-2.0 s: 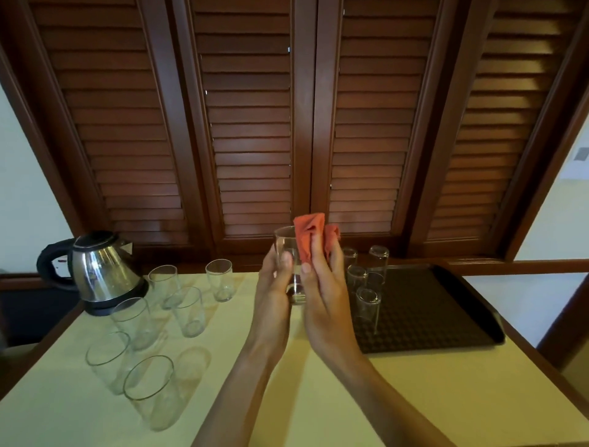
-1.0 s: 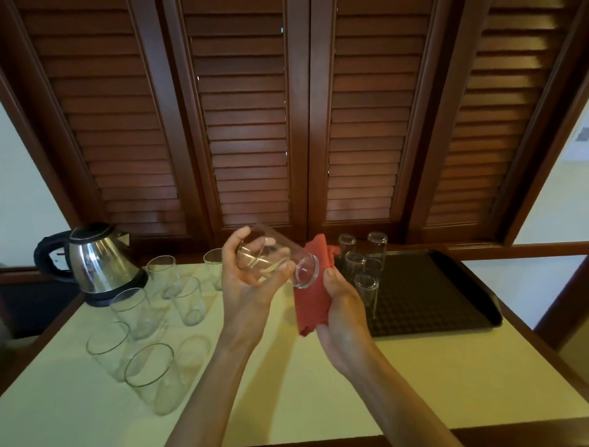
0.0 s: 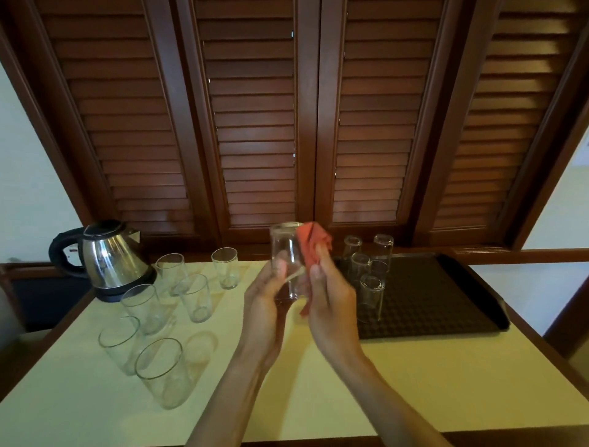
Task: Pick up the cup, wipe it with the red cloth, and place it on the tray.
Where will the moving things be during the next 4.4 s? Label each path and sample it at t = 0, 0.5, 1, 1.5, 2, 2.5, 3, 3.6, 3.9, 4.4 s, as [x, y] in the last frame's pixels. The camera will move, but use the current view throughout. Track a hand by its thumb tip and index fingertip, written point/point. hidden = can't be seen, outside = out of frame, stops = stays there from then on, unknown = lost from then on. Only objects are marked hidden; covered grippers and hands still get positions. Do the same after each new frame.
red cloth: [313, 242] [293, 251] [313, 229] [307, 258] [309, 225] [307, 249] [293, 242] [301, 228] [305, 228] [299, 286]
clear drinking glass: [288, 260] [280, 245] [290, 261] [280, 246] [287, 255] [283, 258] [273, 250] [280, 260] [292, 276] [276, 269]
left hand: [285, 264]/[302, 251] [272, 252]/[292, 240] [274, 261]/[299, 249] [278, 246]/[289, 232] [291, 254]/[292, 232] [284, 256]/[287, 236] [277, 238]/[283, 229] [279, 242]/[289, 231] [299, 263]/[302, 246] [266, 239]/[284, 256]
right hand: [314, 265]/[307, 235] [298, 282]/[298, 248] [314, 252]/[312, 220] [304, 270]/[303, 237] [304, 251]/[312, 222] [306, 258]/[306, 229] [295, 270]/[296, 238] [298, 257]/[303, 227] [309, 245]/[312, 219] [293, 316]/[299, 281]

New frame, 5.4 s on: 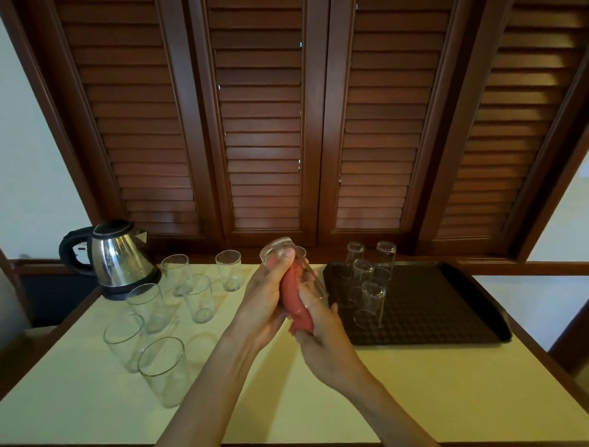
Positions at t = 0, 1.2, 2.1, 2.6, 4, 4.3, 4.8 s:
red cloth: [294, 295] [300, 253] [301, 259] [343, 260] [414, 323] stops
clear drinking glass: [293, 270] [302, 292] [310, 289] [332, 284] [396, 276] stops
left hand: [294, 254]/[302, 257] [320, 319]/[320, 283] [334, 304]/[330, 276] [346, 304]/[352, 275] [410, 283]/[387, 261] [407, 286]/[385, 265] [407, 286]/[386, 266]
right hand: [292, 325]/[288, 269] [320, 259]/[300, 247] [320, 265]/[305, 251] [359, 263]/[341, 253] [422, 330]/[416, 320] stops

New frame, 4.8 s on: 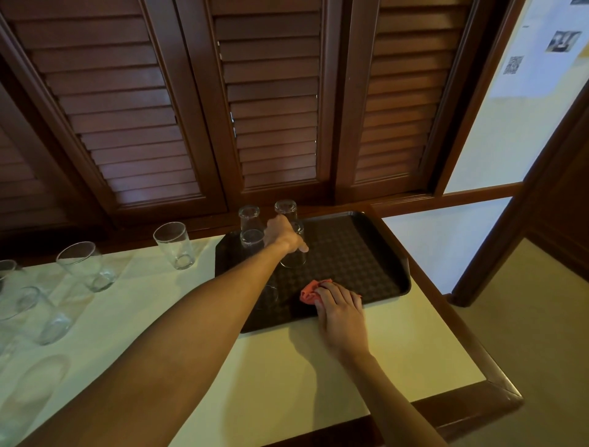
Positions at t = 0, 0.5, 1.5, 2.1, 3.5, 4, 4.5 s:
red cloth: [312, 291] [314, 294] [192, 340] [88, 249] outside outside outside
clear drinking glass: [175, 245] [175, 245] [173, 246] [16, 258] outside outside [8, 340]
left hand: [307, 250]/[286, 230] [281, 211]/[264, 204] [189, 245]/[163, 234] outside/[39, 227] outside/[35, 298] outside/[41, 291] outside/[46, 294]
right hand: [317, 299]/[316, 287] [326, 307]/[323, 291] [205, 343]/[203, 329] [91, 233]/[105, 210] outside outside outside

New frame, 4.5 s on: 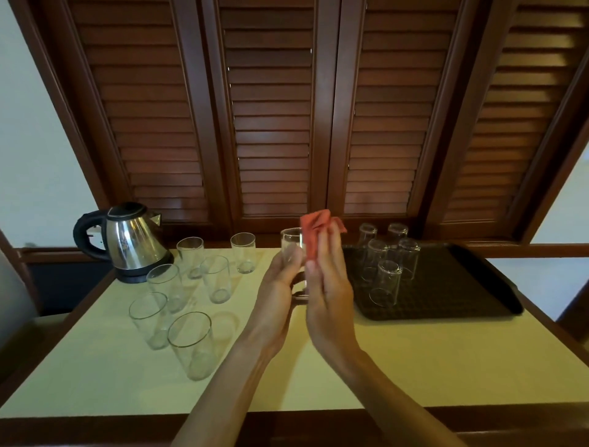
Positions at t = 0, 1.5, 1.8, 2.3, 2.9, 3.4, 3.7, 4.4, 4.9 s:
red cloth: [318, 229] [320, 257] [318, 259] [327, 264] [332, 255] [313, 282] [313, 279] [328, 264] [297, 271]
clear drinking glass: [296, 264] [296, 298] [295, 295] [299, 289] [307, 285] [292, 271] [298, 275] [301, 282] [289, 273]
left hand: [294, 250]/[310, 242] [291, 279]/[311, 275] [282, 286]/[309, 279] [281, 277]/[303, 269] [295, 273]/[313, 264] [283, 262]/[303, 257] [280, 258]/[292, 247] [289, 263]/[314, 257] [276, 248]/[306, 251]
right hand: [309, 259]/[325, 224] [312, 293]/[326, 254] [313, 294]/[323, 256] [319, 284]/[330, 253] [322, 280]/[338, 243] [306, 304]/[318, 264] [307, 304]/[321, 262] [321, 279]/[331, 246] [295, 305]/[304, 264]

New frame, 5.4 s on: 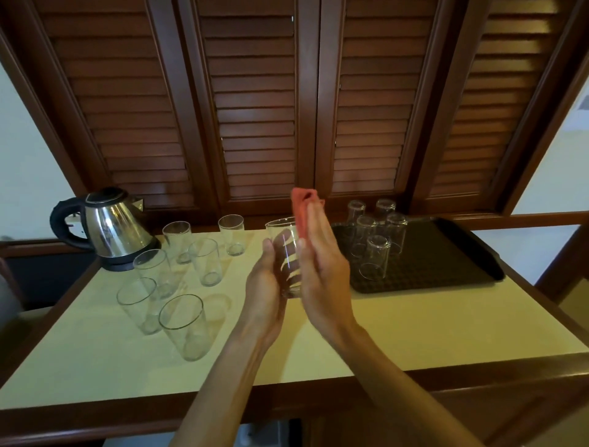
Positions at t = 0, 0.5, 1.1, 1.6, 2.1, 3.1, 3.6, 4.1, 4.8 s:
red cloth: [303, 207] [305, 237] [296, 239] [305, 216] [308, 240] [309, 219] [284, 239] [298, 215] [286, 223]
clear drinking glass: [287, 257] [279, 240] [276, 239] [284, 254] [287, 242] [283, 258] [278, 244] [283, 257] [282, 250]
left hand: [269, 240]/[300, 235] [257, 225]/[282, 220] [257, 213]/[286, 217] [270, 220]/[293, 222] [265, 220]/[286, 211] [255, 234]/[292, 236] [259, 226]/[288, 223] [272, 236]/[305, 234] [265, 229]/[297, 228]
right hand: [302, 235]/[314, 201] [300, 252]/[308, 217] [290, 269]/[296, 230] [301, 245]/[315, 205] [304, 250]/[317, 216] [303, 241]/[315, 209] [285, 274]/[290, 234] [298, 244]/[308, 209] [290, 257]/[295, 219]

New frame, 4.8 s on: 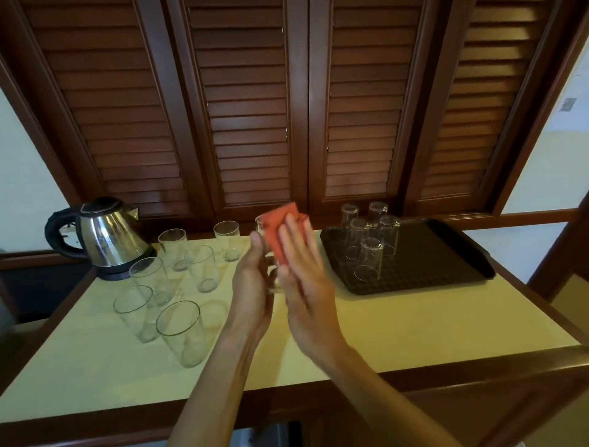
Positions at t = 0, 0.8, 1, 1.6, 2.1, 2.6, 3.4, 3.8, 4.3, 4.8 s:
red cloth: [279, 227] [291, 245] [294, 233] [290, 224] [282, 307] [305, 274] [299, 211] [265, 230] [299, 239] [276, 235]
clear drinking glass: [276, 253] [267, 250] [271, 253] [276, 260] [255, 241] [271, 248] [282, 244] [275, 247] [276, 248] [269, 246]
left hand: [259, 234]/[290, 232] [249, 232]/[276, 229] [246, 229]/[280, 229] [272, 230]/[288, 231] [269, 230]/[253, 222] [281, 249]/[247, 220] [270, 247]/[280, 230] [259, 257]/[281, 239] [254, 253]/[280, 240] [255, 240]/[278, 231]
right hand: [284, 260]/[288, 223] [286, 266]/[294, 232] [288, 262]/[299, 227] [289, 253]/[298, 217] [303, 275]/[284, 269] [324, 256]/[306, 248] [298, 241]/[304, 207] [266, 262]/[266, 223] [299, 242]/[302, 207] [275, 266]/[277, 225]

